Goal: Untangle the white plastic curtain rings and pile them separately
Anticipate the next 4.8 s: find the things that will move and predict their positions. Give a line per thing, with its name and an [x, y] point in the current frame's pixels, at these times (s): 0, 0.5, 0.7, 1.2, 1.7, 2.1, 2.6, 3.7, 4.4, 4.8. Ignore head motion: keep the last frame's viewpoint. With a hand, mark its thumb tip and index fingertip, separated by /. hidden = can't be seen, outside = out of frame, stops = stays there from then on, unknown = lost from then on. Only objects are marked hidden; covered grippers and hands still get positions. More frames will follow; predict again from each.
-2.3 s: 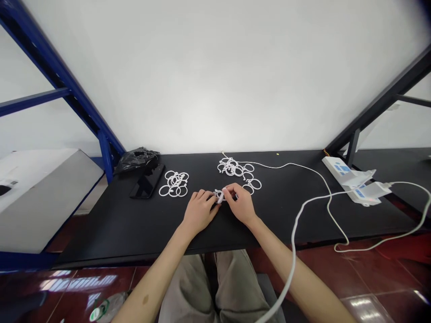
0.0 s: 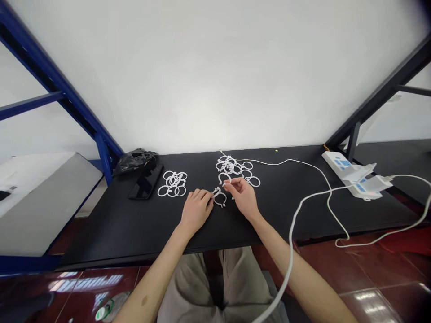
white plastic curtain ring: [215, 193] [216, 193] [216, 193] [217, 196] [218, 199] [219, 199] [218, 199] [181, 192] stops
white plastic curtain ring: [224, 179] [218, 191] [218, 192] [214, 193] [214, 192] [214, 192] [214, 192] [214, 192] [214, 197] [216, 199]
left hand: [212, 199]/[213, 198] [212, 198]/[215, 195] [212, 198]/[216, 196] [213, 201]/[219, 203] [219, 205]/[219, 203] [215, 202]/[218, 202] [215, 202]/[218, 203] [212, 202]/[215, 196] [205, 201]/[214, 203] [216, 206]/[216, 205]
right hand: [226, 184]/[229, 184] [221, 193]/[217, 191] [228, 187]/[223, 181] [223, 189]/[219, 185] [221, 191]/[220, 193] [219, 194]/[221, 195] [220, 193]/[221, 196] [218, 197]/[217, 192] [221, 194]/[218, 192] [220, 195]/[218, 197]

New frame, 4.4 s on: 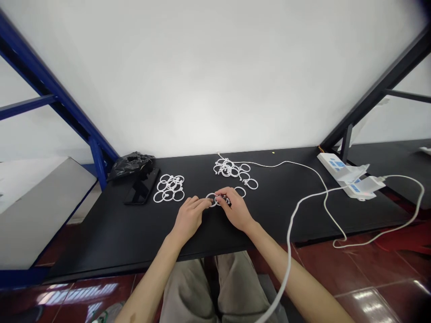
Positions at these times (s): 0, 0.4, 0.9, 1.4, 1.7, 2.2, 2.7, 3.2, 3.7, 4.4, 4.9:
white plastic curtain ring: [211, 200] [213, 202] [213, 201] [184, 186] [182, 190] [182, 191] [182, 191] [182, 191] hidden hidden hidden
white plastic curtain ring: hidden hidden hidden [219, 199] [220, 199] [214, 200] [214, 204] [215, 206] [182, 187] [185, 188] [185, 188]
white plastic curtain ring: [240, 192] [240, 192] [240, 192] [240, 192] [240, 192] [240, 192] [240, 192] [240, 192] [241, 190] [224, 192] [226, 192]
left hand: [202, 205]/[211, 206] [213, 210]/[214, 208] [213, 209]/[214, 208] [188, 194]/[191, 189] [188, 194]/[191, 187] [212, 208]/[216, 203] [215, 212]/[215, 212] [216, 213]/[215, 213] [189, 191]/[190, 188] [206, 202]/[208, 201] [207, 203]/[208, 203]
right hand: [218, 197]/[215, 195] [217, 198]/[216, 200] [217, 198]/[216, 200] [221, 193]/[219, 193] [219, 201]/[219, 200] [220, 205]/[215, 205] [220, 204]/[219, 201] [222, 204]/[221, 207] [231, 196]/[228, 195] [224, 203]/[221, 199] [228, 198]/[227, 196]

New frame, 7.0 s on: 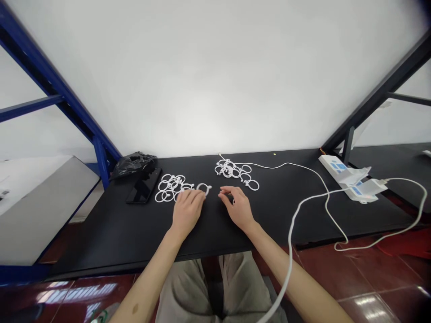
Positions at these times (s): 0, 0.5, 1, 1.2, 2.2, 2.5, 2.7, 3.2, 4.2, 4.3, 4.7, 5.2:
white plastic curtain ring: [203, 189] [181, 188] hidden hidden hidden hidden hidden hidden hidden hidden hidden hidden
white plastic curtain ring: hidden [238, 205] [211, 196] [206, 194] [211, 192] [211, 195] [212, 194] [192, 183] hidden hidden hidden hidden
left hand: [202, 197]/[205, 195] [184, 193]/[185, 187] [206, 203]/[211, 197] [206, 202]/[209, 199] [209, 203]/[210, 203] [210, 204]/[210, 204] [209, 203]/[210, 202] [190, 191]/[191, 188] [203, 198]/[205, 197] stops
right hand: [221, 194]/[220, 189] [232, 203]/[238, 194] [219, 201]/[209, 191] [215, 198]/[204, 188] [214, 192]/[210, 194] [214, 192]/[210, 196] [214, 192]/[210, 194] [220, 186]/[216, 186] [226, 179]/[227, 171] [227, 180]/[227, 173] [226, 179]/[224, 174] [226, 180]/[222, 175]

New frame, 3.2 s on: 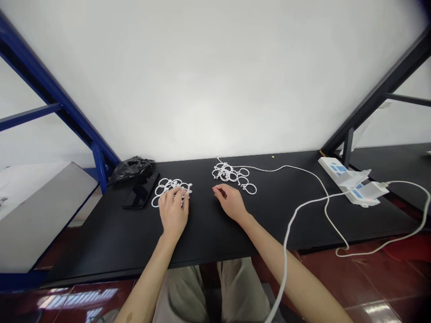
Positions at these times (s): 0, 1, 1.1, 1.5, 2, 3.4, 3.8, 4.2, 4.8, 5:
white plastic curtain ring: hidden hidden hidden [217, 177] [218, 180] [207, 189] [206, 187] [183, 182] [185, 178] [185, 178]
left hand: [187, 196]/[188, 192] [199, 203]/[201, 202] [199, 203]/[201, 202] [200, 204]/[201, 202] [201, 204]/[203, 203] [207, 190]/[207, 197] [205, 188]/[207, 195] [186, 181]/[185, 184] [209, 191]/[210, 181] [211, 194]/[213, 184]
right hand: [216, 190]/[213, 191] [223, 183]/[224, 175] [224, 184]/[225, 177] [223, 183]/[222, 178] [223, 184]/[219, 179] [210, 182]/[212, 186] [210, 184]/[210, 186] [216, 187]/[213, 183] [211, 183]/[208, 181] [210, 184]/[209, 182]

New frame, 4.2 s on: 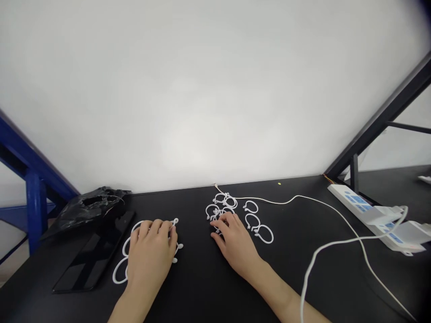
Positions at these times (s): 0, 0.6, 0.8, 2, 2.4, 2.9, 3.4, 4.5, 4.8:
white plastic curtain ring: [219, 227] [214, 233] [212, 238] [209, 230] [206, 233] [201, 239] [177, 221] hidden hidden
white plastic curtain ring: hidden [217, 234] [214, 243] [194, 240] [194, 247] [194, 247] [194, 247] [199, 242] [200, 245]
left hand: [173, 227]/[171, 231] [207, 245]/[209, 228] [210, 249]/[213, 232] [189, 237]/[193, 234] [201, 250]/[200, 223] [207, 244]/[204, 225] [182, 228]/[177, 208] [202, 246]/[201, 231] [203, 250]/[203, 236]
right hand: [215, 232]/[211, 225] [211, 233]/[207, 231] [211, 235]/[209, 234] [217, 219]/[216, 221] [215, 223]/[211, 223] [209, 238]/[206, 234] [198, 247]/[201, 225] [203, 240]/[195, 238] [205, 241]/[197, 247]

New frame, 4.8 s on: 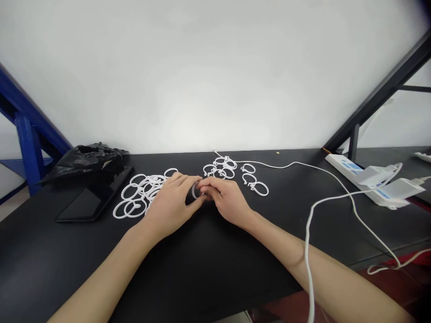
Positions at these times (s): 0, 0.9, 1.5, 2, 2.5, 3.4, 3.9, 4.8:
white plastic curtain ring: [199, 189] [179, 183] hidden hidden hidden hidden hidden hidden
white plastic curtain ring: hidden [219, 175] [198, 187] [197, 185] [201, 191] [179, 181] hidden hidden
white plastic curtain ring: hidden hidden hidden hidden hidden [214, 181] [204, 185] [200, 184]
left hand: [203, 195]/[202, 185] [185, 183]/[181, 171] [203, 194]/[200, 174] [201, 191]/[199, 178] [204, 196]/[204, 184] [182, 184]/[181, 167] [200, 193]/[202, 180] [202, 196]/[196, 182]
right hand: [204, 186]/[196, 191] [218, 181]/[219, 175] [202, 186]/[202, 177] [200, 187]/[198, 182] [202, 186]/[199, 189] [212, 184]/[214, 186] [210, 174]/[209, 182] [207, 179]/[203, 180]

